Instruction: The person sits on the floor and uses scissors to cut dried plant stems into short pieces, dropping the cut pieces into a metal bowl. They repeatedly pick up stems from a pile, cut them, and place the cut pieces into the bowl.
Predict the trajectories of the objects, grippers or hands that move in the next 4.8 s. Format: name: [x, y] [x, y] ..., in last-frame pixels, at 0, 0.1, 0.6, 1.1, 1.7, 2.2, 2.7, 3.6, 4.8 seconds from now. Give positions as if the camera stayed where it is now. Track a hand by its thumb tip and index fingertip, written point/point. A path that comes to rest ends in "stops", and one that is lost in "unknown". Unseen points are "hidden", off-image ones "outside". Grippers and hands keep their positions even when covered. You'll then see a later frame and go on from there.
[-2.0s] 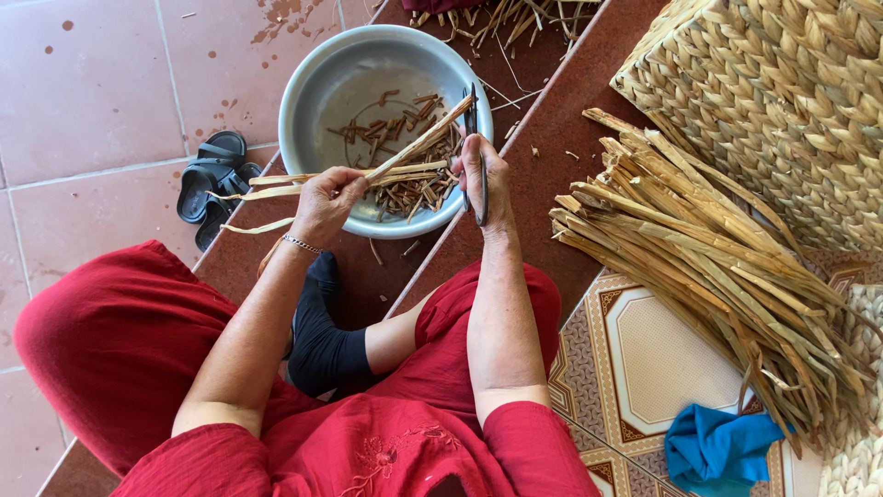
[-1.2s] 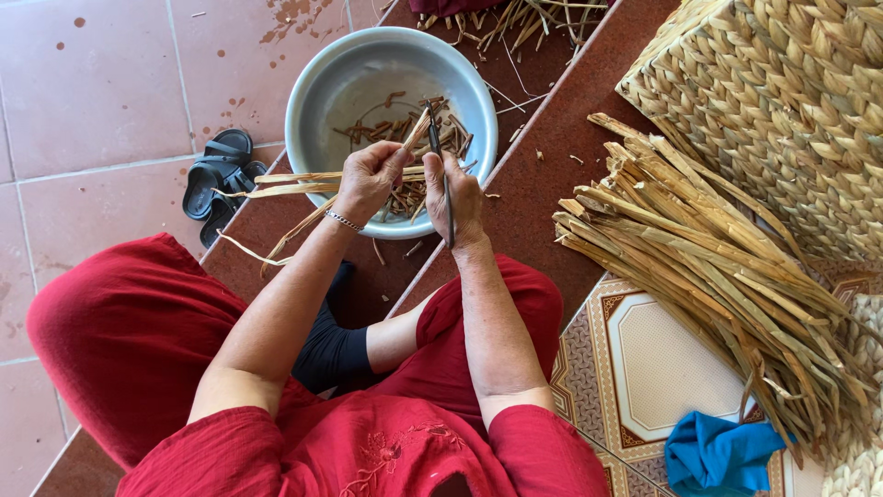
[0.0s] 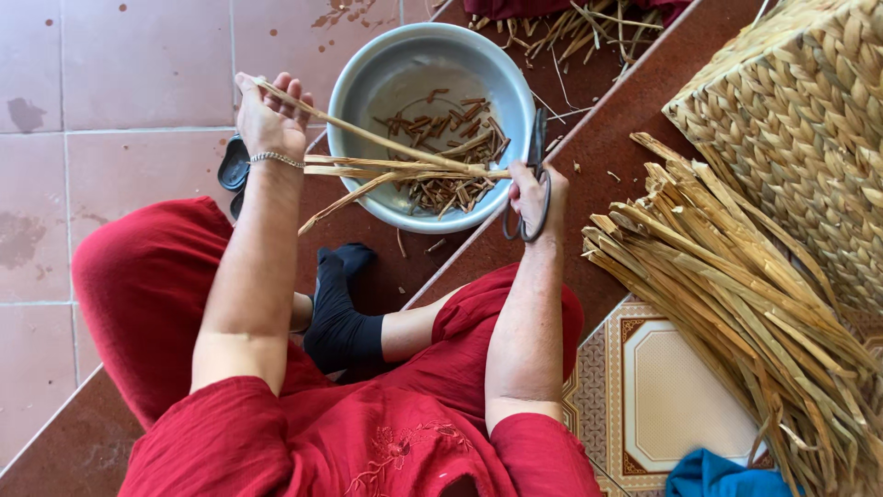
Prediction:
black metal scissors: [534, 173] [513, 182] [504, 167] [507, 173] [555, 176] [498, 178] [515, 180] [548, 176] [519, 161]
long thin dried stem: [373, 138] [271, 105] [398, 134] [394, 142] [377, 93] [360, 103] [813, 321] hidden hidden
flat tan dried stem: [366, 162] [366, 162] [366, 162] [366, 162] [366, 162] [366, 162] [366, 162] [392, 174] [397, 189]
left hand: [232, 65]/[266, 67] [233, 56]/[253, 55] [390, 143]/[393, 138] [376, 150]/[381, 147] [309, 111]/[257, 95] [410, 119]/[398, 100] [701, 242]/[803, 260] [420, 177]/[414, 172] [472, 171]/[469, 167]
right hand: [513, 163]/[510, 171] [493, 170]/[501, 179] [507, 161]/[488, 152] [512, 154]/[488, 174] [539, 158]/[538, 153] [480, 165]/[474, 167] [507, 159]/[495, 164] [547, 159]/[531, 167] [487, 162]/[498, 149]

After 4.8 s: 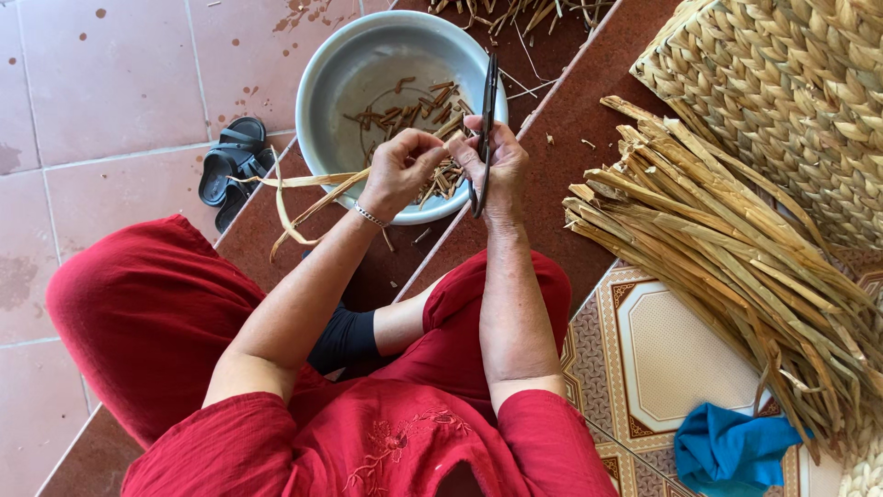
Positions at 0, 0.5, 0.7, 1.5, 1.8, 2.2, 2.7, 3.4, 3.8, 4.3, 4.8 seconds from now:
black metal scissors: [487, 134] [441, 156] [440, 157] [493, 144] [516, 144] [490, 158] [435, 170] [485, 147] [494, 144] [495, 152] [485, 148]
flat tan dried stem: [362, 175] [338, 175] [340, 175] [372, 171] [377, 155] [303, 202] [355, 218] [383, 211] [350, 174] [366, 133] [722, 213]
left hand: [442, 151]/[439, 147] [413, 110]/[419, 116] [415, 117]/[419, 123] [429, 167]/[428, 150] [341, 150]/[356, 148] [243, 101]/[257, 95] [388, 136]/[387, 132] [355, 144]/[295, 85] [390, 197]/[381, 162] [349, 129]/[360, 128] [646, 227]/[698, 234]
right hand: [455, 139]/[465, 125] [435, 147]/[426, 136] [433, 150]/[427, 141] [475, 127]/[468, 132] [499, 126]/[490, 134] [469, 148]/[482, 153] [417, 165]/[420, 147] [475, 129]/[467, 143] [484, 125]/[475, 135] [492, 130]/[479, 141] [481, 136]/[472, 146]

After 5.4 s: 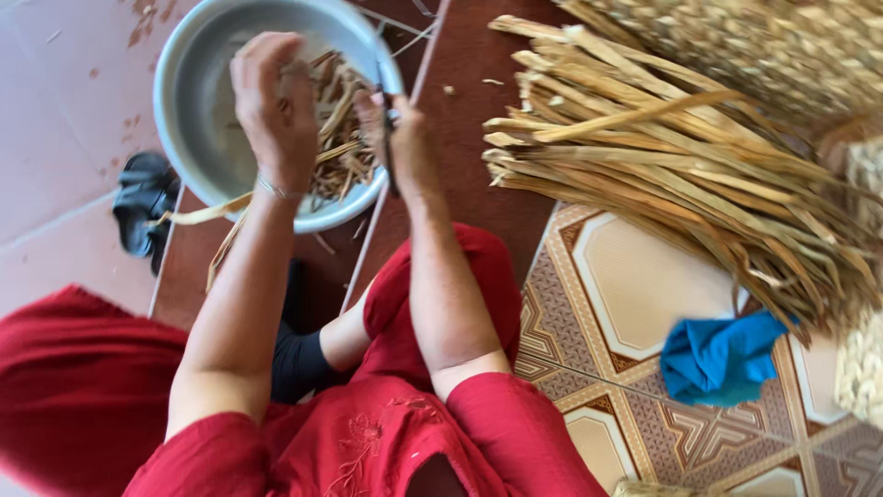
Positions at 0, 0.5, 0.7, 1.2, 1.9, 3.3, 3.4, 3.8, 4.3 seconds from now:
black metal scissors: [385, 127] [413, 93] [403, 94] [380, 106] [348, 130] [394, 98] [399, 98] [352, 135] [341, 137]
curved brownish dried stem: [232, 235] [286, 164] [299, 133] [297, 143] [273, 129] [252, 141] [221, 159] [195, 177] [242, 173]
left hand: [298, 67]/[294, 43] [300, 126]/[301, 132] [293, 124]/[296, 128] [280, 149]/[286, 149] [302, 94]/[311, 91] [141, 133]/[181, 125] [54, 133]/[106, 119] [177, 84]/[174, 65] [277, 135]/[280, 116]
right hand: [364, 101]/[370, 110] [393, 75]/[400, 82] [386, 73]/[389, 81] [359, 90]/[353, 94] [327, 110]/[329, 117] [366, 106]/[376, 94] [375, 112]/[384, 95] [328, 137]/[355, 137] [319, 130]/[327, 131]

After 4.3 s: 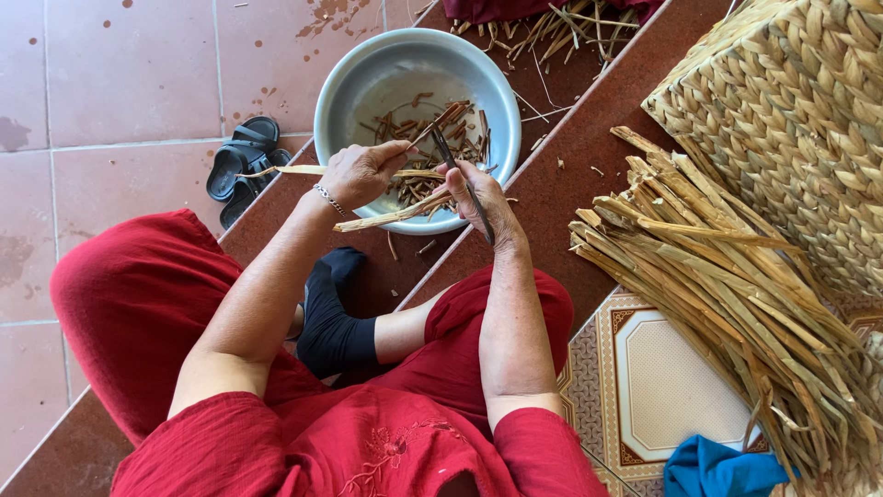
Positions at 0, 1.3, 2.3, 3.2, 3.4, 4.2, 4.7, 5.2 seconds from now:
black metal scissors: [459, 182] [452, 181] [532, 174] [518, 180] [530, 190] [531, 183] [548, 176] [492, 162]
curved brownish dried stem: [362, 179] [358, 178] [376, 148] [411, 45] [540, 60] [710, 183] stops
dried stem with hooked tip: [326, 170] [326, 170] [326, 170] [326, 170] [326, 170] [326, 170] [384, 164] [353, 199]
left hand: [405, 161]/[411, 147] [424, 142]/[422, 135] [409, 171]/[352, 108] [388, 92]/[412, 89] [630, 114]/[646, 79] [450, 117]/[454, 97] [404, 160]/[403, 159] [407, 191]/[411, 182]
right hand: [454, 172]/[442, 171] [452, 164]/[437, 183] [533, 148]/[516, 166] [532, 154]/[498, 155] [540, 158]/[506, 156] [526, 154]/[509, 167] [543, 152]/[531, 156] [455, 168]/[471, 147]

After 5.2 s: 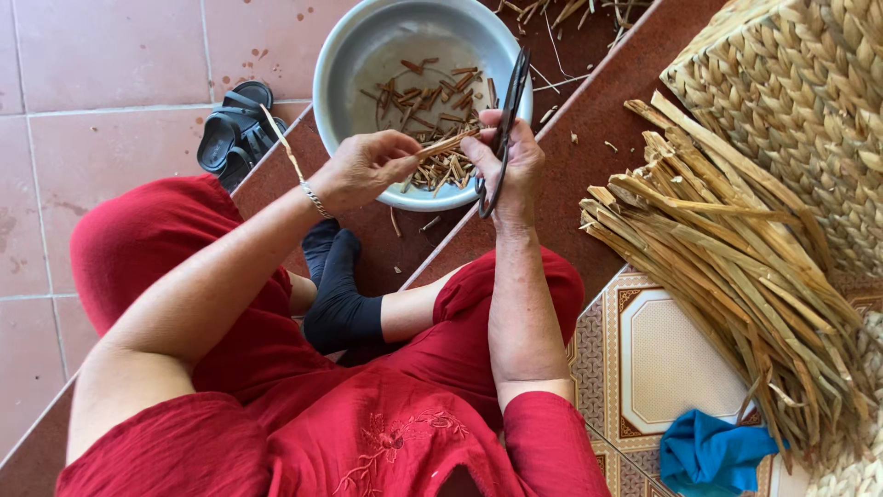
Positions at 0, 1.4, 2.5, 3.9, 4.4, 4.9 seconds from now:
black metal scissors: [504, 134] [423, 159] [514, 140] [449, 147] [458, 139] [463, 138]
dried stem with hooked tip: [366, 173] [323, 182] [358, 138] [323, 69] [401, 149] [376, 100]
left hand: [413, 163]/[417, 154] [403, 114]/[407, 119] [437, 175]/[427, 167] [343, 70]/[354, 65] [409, 161]/[410, 153] [390, 108]/[396, 98]
right hand: [464, 139]/[482, 118] [418, 153]/[407, 149] [497, 118]/[485, 131] [454, 135]/[427, 139] [478, 126]/[435, 126] [483, 128]/[442, 125]

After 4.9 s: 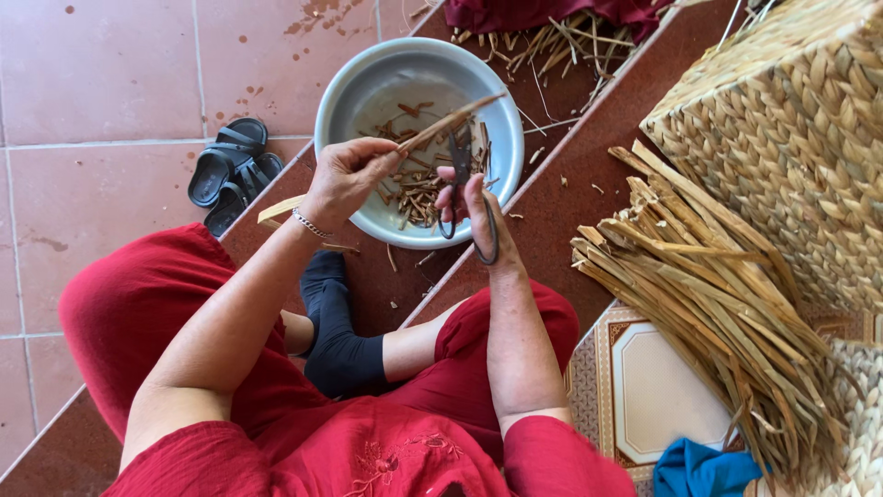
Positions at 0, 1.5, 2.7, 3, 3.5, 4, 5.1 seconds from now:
black metal scissors: [464, 186] [480, 190] [882, 479] [824, 491] [593, 348] [562, 202] [541, 138]
round metal bowl: [419, 142] [419, 142] [419, 142] [419, 142] [419, 142] [419, 142] [258, 33]
dried stem with hooked tip: [386, 155] [373, 167] [745, 319] [741, 323] hidden hidden hidden
left hand: [394, 158]/[400, 147] [380, 166]/[387, 161] [560, 228]/[582, 217] [614, 237]/[648, 238] [420, 163]/[417, 118] [363, 187]/[357, 190] [264, 90]/[266, 91]
right hand: [485, 180]/[442, 171] [492, 177]/[457, 192] outside [835, 469]/[844, 469] [572, 337]/[594, 322] [540, 198]/[552, 185] [527, 135]/[525, 128]

